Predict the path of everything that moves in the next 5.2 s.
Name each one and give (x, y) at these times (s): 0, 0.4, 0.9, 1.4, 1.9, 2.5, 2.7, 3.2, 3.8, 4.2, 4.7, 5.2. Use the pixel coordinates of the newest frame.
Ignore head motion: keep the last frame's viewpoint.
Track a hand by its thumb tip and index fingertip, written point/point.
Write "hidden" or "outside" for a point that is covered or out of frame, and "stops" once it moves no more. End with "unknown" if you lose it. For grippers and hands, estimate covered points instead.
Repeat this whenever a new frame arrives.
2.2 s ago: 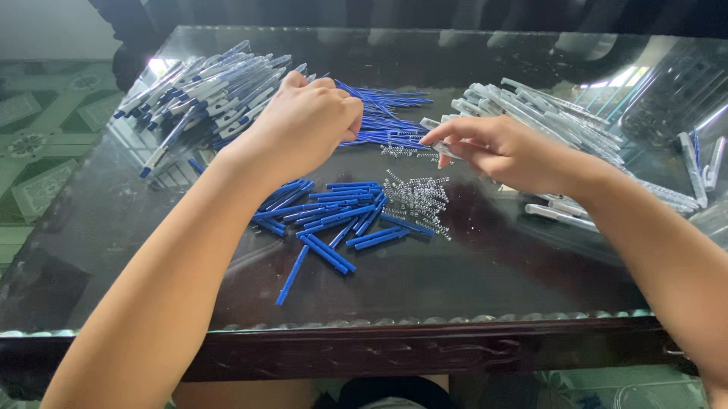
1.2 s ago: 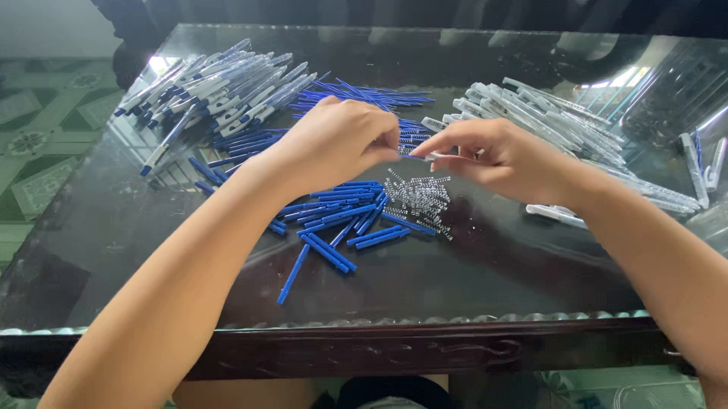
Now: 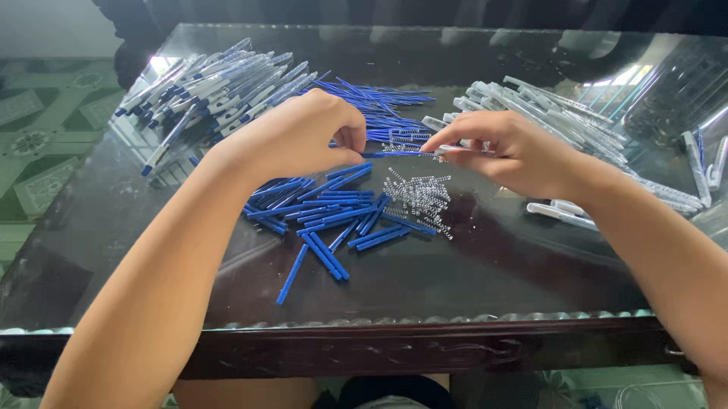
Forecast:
clear pen barrel with white clip: (469, 150) (468, 147) (459, 144) (453, 141) (452, 146) (454, 149) (435, 129) (199, 84) hidden hidden hidden hidden
blue plastic pen tube: (364, 155) (386, 146) (406, 142) (413, 137) (412, 141) hidden hidden hidden hidden hidden hidden hidden
clear pen barrel with white clip: (571, 218) (571, 218) (571, 218) (571, 218) (571, 218) (571, 218) (571, 218) (571, 218) (499, 152) (476, 155) (485, 142) (481, 141)
small metal spring: hidden hidden hidden hidden hidden hidden hidden hidden hidden (412, 151) (419, 128) (429, 133)
left hand: (357, 159)/(352, 159) (377, 147)/(378, 154) (397, 142)/(368, 158) (410, 143)/(375, 144) (413, 149)/(396, 143) (430, 139)/(399, 163) (383, 120)/(388, 133) (192, 85)/(182, 89) (395, 166)/(407, 132) (409, 161)/(407, 149) (412, 122)/(414, 132) (421, 134)/(422, 138)
right hand: (449, 157)/(425, 156) (443, 155)/(419, 150) (437, 156)/(433, 138) (435, 155)/(432, 128) (437, 156)/(429, 133) (433, 160)/(421, 141) (435, 178)/(427, 100) (558, 240)/(561, 213) (474, 157)/(468, 163) (464, 165)/(465, 167) (451, 141)/(443, 141) (447, 143)/(431, 137)

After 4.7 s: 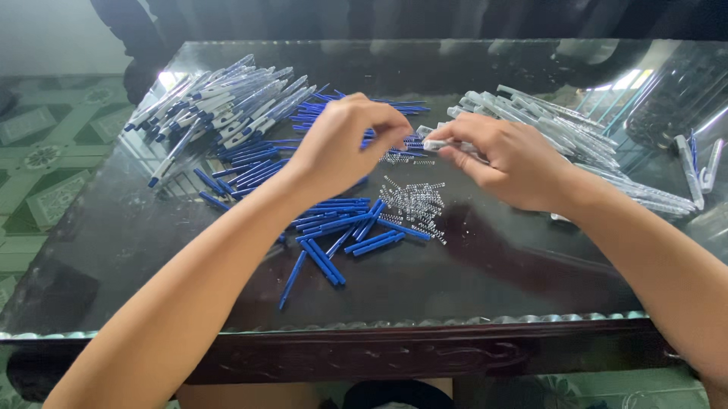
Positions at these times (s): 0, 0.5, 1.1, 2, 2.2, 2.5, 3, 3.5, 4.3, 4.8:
clear pen barrel with white clip: (461, 148) (458, 146) (461, 138) (452, 156) (451, 157) (457, 166) (467, 149) (468, 146) (460, 147) (450, 158)
thin blue ink refill: hidden hidden (338, 155) (400, 148) (405, 151) (415, 157) (417, 145) (418, 141) hidden hidden
blue plastic pen tube: hidden hidden (349, 182) (349, 182) (349, 182) (348, 178) (348, 171) (354, 157) (407, 151) (408, 158)
left hand: (405, 130)/(407, 140) (414, 142)/(415, 145) (330, 158)/(324, 152) (374, 138)/(370, 155) (386, 143)/(378, 153) (423, 167)/(388, 133) (331, 177)/(327, 174) (339, 154)/(334, 151) (402, 159)/(409, 151) (404, 159)/(392, 163)
right hand: (444, 147)/(436, 148) (440, 150)/(425, 144) (447, 141)/(427, 115) (444, 160)/(417, 146) (442, 162)/(412, 146) (436, 166)/(404, 153) (459, 144)/(437, 145) (462, 140)/(441, 139) (443, 150)/(438, 135) (436, 154)/(435, 155)

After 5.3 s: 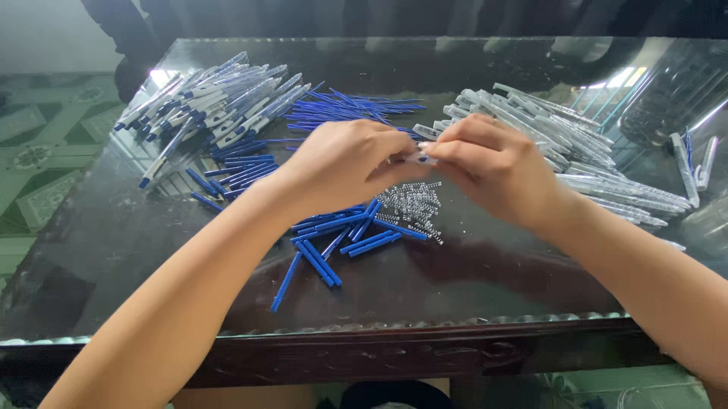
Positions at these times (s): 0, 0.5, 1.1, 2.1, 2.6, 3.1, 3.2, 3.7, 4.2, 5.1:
clear pen barrel with white clip: (441, 160) (214, 58) (211, 81) hidden hidden hidden hidden hidden hidden hidden
clear pen barrel with white clip: hidden (574, 211) (572, 209) (470, 166) (459, 157) (455, 159) (454, 158) (452, 154) (449, 156) (445, 148)
small metal spring: hidden hidden hidden (392, 163) (407, 153) (416, 150) (415, 147) (416, 137) (415, 130) (415, 143)
left hand: (416, 171)/(406, 164) (196, 64)/(185, 72) (220, 93)/(195, 86) (380, 165)/(372, 163) (397, 156)/(398, 154) (406, 150)/(408, 150) (404, 144)/(410, 144) (404, 137)/(408, 135) (403, 127)/(401, 125) (407, 155)/(413, 133)
right hand: (433, 155)/(430, 156) (513, 151)/(530, 153) (520, 203)/(525, 201) (450, 178)/(442, 173) (439, 164)/(430, 155) (430, 172)/(422, 158) (432, 168)/(422, 155) (435, 153)/(425, 142) (434, 161)/(421, 148) (443, 144)/(418, 128)

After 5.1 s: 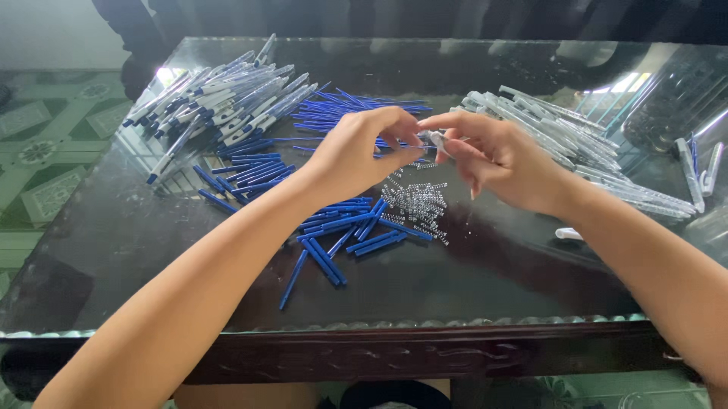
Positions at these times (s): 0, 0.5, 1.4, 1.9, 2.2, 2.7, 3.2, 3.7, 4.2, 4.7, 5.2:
clear pen barrel with white clip: (453, 149) (453, 152) (471, 141) (482, 186) (470, 157) (465, 152) (472, 148) (467, 160) (467, 150) (459, 164) (476, 145)
small metal spring: (423, 143) (427, 142) (436, 133) (434, 137) (433, 140) (439, 138) hidden hidden hidden hidden hidden
thin blue ink refill: hidden hidden hidden hidden hidden hidden hidden (345, 147) (400, 134) (419, 156) (419, 148)
left hand: (414, 155)/(421, 133) (423, 151)/(423, 141) (426, 140)/(435, 136) (397, 141)/(400, 146) (417, 143)/(423, 140) (434, 133)/(438, 132) (355, 152)/(356, 144) (323, 158)/(317, 151) (327, 118)/(355, 131) (414, 158)/(414, 148) (361, 180)/(357, 178)
right hand: (450, 145)/(426, 128) (447, 152)/(427, 131) (450, 133)/(440, 131) (441, 149)/(428, 165) (443, 144)/(434, 153) (439, 151)/(429, 137) (453, 129)/(437, 119) (441, 175)/(428, 158) (449, 156)/(427, 134) (434, 167)/(415, 154) (462, 155)/(443, 145)

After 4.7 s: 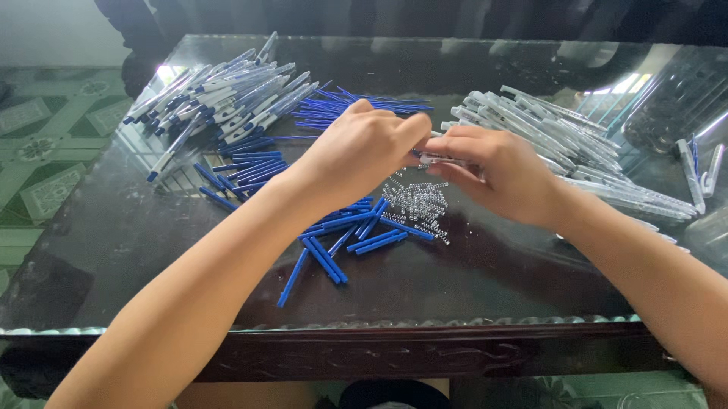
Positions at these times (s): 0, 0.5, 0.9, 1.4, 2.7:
clear pen barrel with white clip: (457, 162) (475, 143) (476, 146) (473, 151) (458, 148)
blue plastic pen tube: (358, 182) (363, 181) (394, 157) (398, 156) (409, 141)
left hand: (413, 157)/(413, 147) (360, 179)/(356, 177) (374, 155)/(366, 151) (376, 159)/(373, 157) (401, 143)/(385, 139)
right hand: (433, 166)/(414, 153) (460, 154)/(441, 144) (460, 153)/(438, 144) (457, 155)/(438, 149) (443, 154)/(430, 139)

